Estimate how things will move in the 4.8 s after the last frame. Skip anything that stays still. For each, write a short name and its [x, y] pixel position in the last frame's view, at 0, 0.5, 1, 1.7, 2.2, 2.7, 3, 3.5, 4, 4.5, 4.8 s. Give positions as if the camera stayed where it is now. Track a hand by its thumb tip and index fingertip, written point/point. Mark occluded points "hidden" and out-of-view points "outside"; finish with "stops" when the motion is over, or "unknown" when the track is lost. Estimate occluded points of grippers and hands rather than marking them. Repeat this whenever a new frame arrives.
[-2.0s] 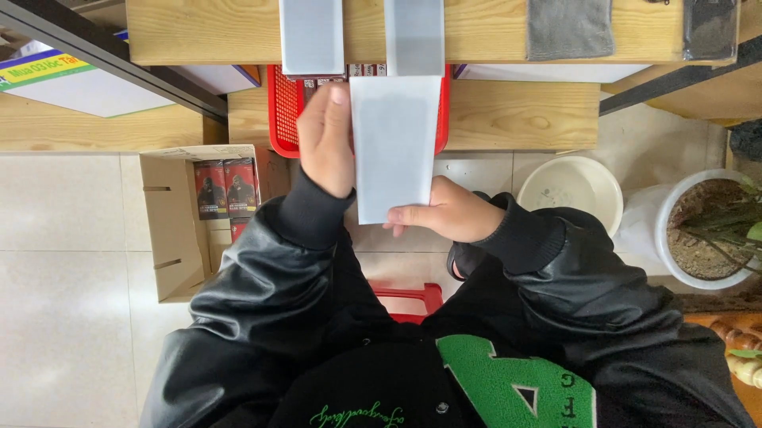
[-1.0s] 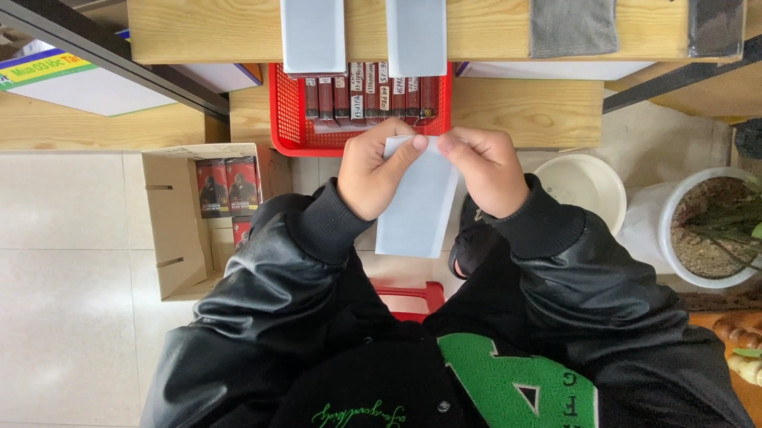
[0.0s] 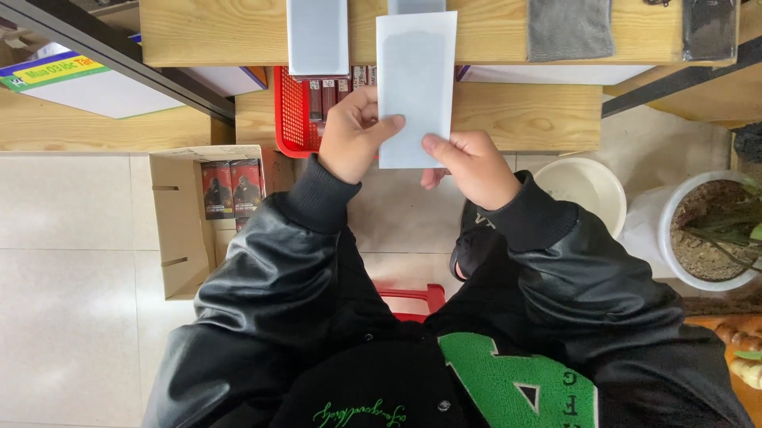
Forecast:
white sleeve with screen protector inside: [416, 90] [321, 17] stops
white paper sleeve: [417, 5] [417, 5] [417, 5] [417, 5] [417, 5] [417, 5] [416, 27] [423, 45] [449, 72] [401, 156] [406, 169]
left hand: [401, 118]/[398, 100] [303, 28]/[300, 5] [312, 39]/[306, 20] [359, 44]/[305, 5] [351, 47]/[307, 9] [437, 117]/[420, 125] [418, 70]/[413, 96] [412, 90]/[416, 104] [421, 107]/[424, 102] [383, 100]/[455, 120] [397, 115]/[461, 142]
right hand: [425, 139]/[418, 167] [422, 149]/[414, 163] [416, 162]/[409, 170] [424, 147]/[421, 158] [420, 155]/[417, 158] [419, 169]/[416, 170] [418, 200]/[412, 186] [427, 167]/[437, 152] [453, 112]/[446, 131] [410, 181]/[408, 193] [410, 179]/[404, 176]

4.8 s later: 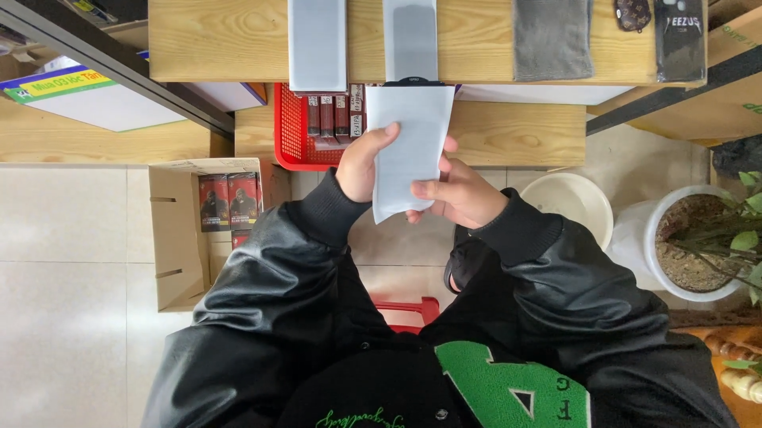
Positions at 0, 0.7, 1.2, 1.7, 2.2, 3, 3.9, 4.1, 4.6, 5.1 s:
white paper sleeve: [407, 151] [426, 189] [453, 227] [453, 237] [441, 219] [402, 184] [378, 166] [366, 158] [387, 170] [409, 192]
black glass screen protector: [408, 140] [435, 163] [471, 181] [523, 123] [449, 189] [406, 180] [384, 167] [373, 157] [391, 171] [412, 197]
left hand: [394, 123]/[453, 149] [423, 164]/[463, 161] [449, 199]/[495, 220] [446, 195]/[501, 217] [421, 162]/[484, 191] [370, 131]/[433, 130] [344, 113]/[399, 110] [327, 108]/[388, 110] [351, 119]/[404, 100] [389, 139]/[442, 132]
right hand: [406, 184]/[400, 182] [475, 139]/[440, 112] [510, 137]/[477, 108] [615, 61]/[562, 62] [498, 108]/[453, 122] [448, 156]/[431, 108] [404, 240]/[372, 187] [404, 263]/[363, 216] [407, 246]/[370, 203] [448, 180]/[418, 127]

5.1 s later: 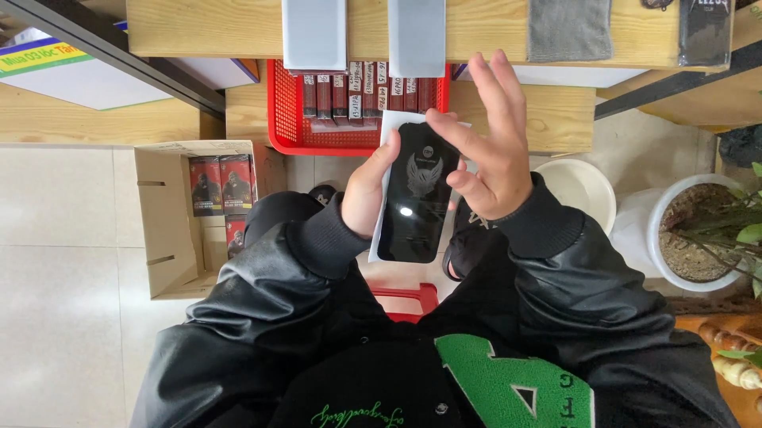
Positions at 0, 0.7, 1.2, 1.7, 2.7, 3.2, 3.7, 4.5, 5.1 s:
white paper sleeve: [416, 188] [397, 171] [414, 186] [378, 156] [417, 195] [413, 183] [407, 177] [402, 176] [366, 142]
black glass screen protector: [418, 191] [399, 171] [414, 190] [384, 155] [422, 198] [416, 186] [413, 175] [405, 179] [365, 137]
left hand: [395, 129]/[452, 121] [356, 111]/[421, 112] [384, 128]/[447, 119] [332, 104]/[407, 111] [403, 139]/[452, 136] [394, 135]/[448, 140] [377, 120]/[432, 119] [372, 117]/[433, 129] [319, 91]/[383, 93]
right hand: [459, 177]/[427, 116] [408, 249]/[367, 199] [451, 182]/[417, 121] [398, 286]/[356, 235] [436, 199]/[412, 133] [447, 170]/[433, 100] [449, 169]/[442, 95] [453, 206]/[437, 118] [434, 248]/[400, 175]

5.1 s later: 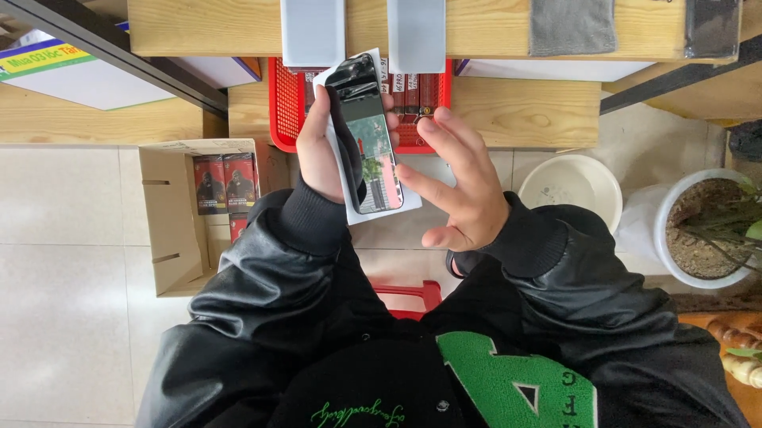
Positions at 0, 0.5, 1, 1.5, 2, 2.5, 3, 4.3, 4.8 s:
white paper sleeve: [366, 139] [345, 123] [358, 136] [344, 132] [354, 138] [363, 144] [380, 162] [393, 140] [388, 134]
black glass screen protector: [364, 134] [343, 120] [361, 130] [347, 124] [359, 128] [376, 136] [405, 161] [466, 135] [498, 123]
left hand: [317, 88]/[382, 89] [289, 81]/[361, 66] [305, 86]/[331, 47] [282, 81]/[327, 43] [292, 84]/[335, 53] [326, 90]/[354, 59] [388, 125]/[400, 79] [392, 112]/[405, 75] [387, 97]/[393, 121]
right hand: [433, 246]/[398, 172] [432, 252]/[390, 188] [412, 262]/[372, 206] [435, 238]/[400, 175] [427, 249]/[391, 187] [419, 266]/[381, 209] [429, 240]/[391, 181] [503, 96]/[441, 64] [582, 77]/[451, 96]

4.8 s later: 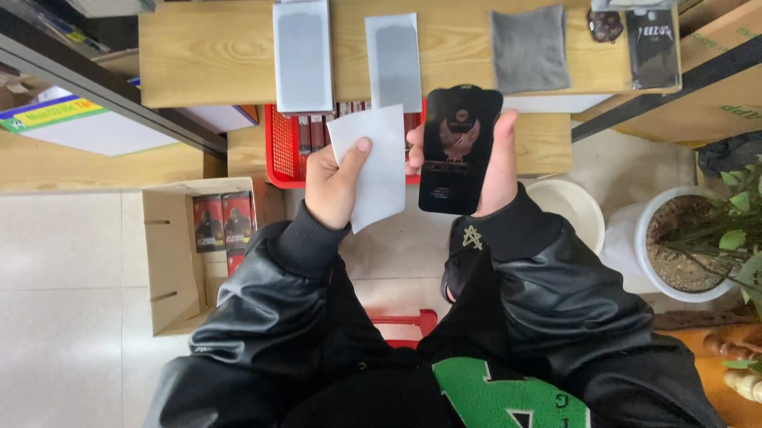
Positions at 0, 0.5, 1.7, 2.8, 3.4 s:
white paper sleeve: [370, 165] [372, 162] [375, 163] [362, 140] [355, 155]
black glass screen protector: [458, 150] [450, 146] [444, 155] [453, 144] [456, 130]
left hand: [367, 134]/[374, 154] [371, 144]/[377, 149] [377, 147]/[372, 147] [363, 144]/[359, 141] [367, 156]/[383, 149]
right hand: [521, 110]/[418, 130] [496, 115]/[427, 90] [483, 135]/[423, 103] [436, 192]/[493, 112] [481, 139]/[505, 89]

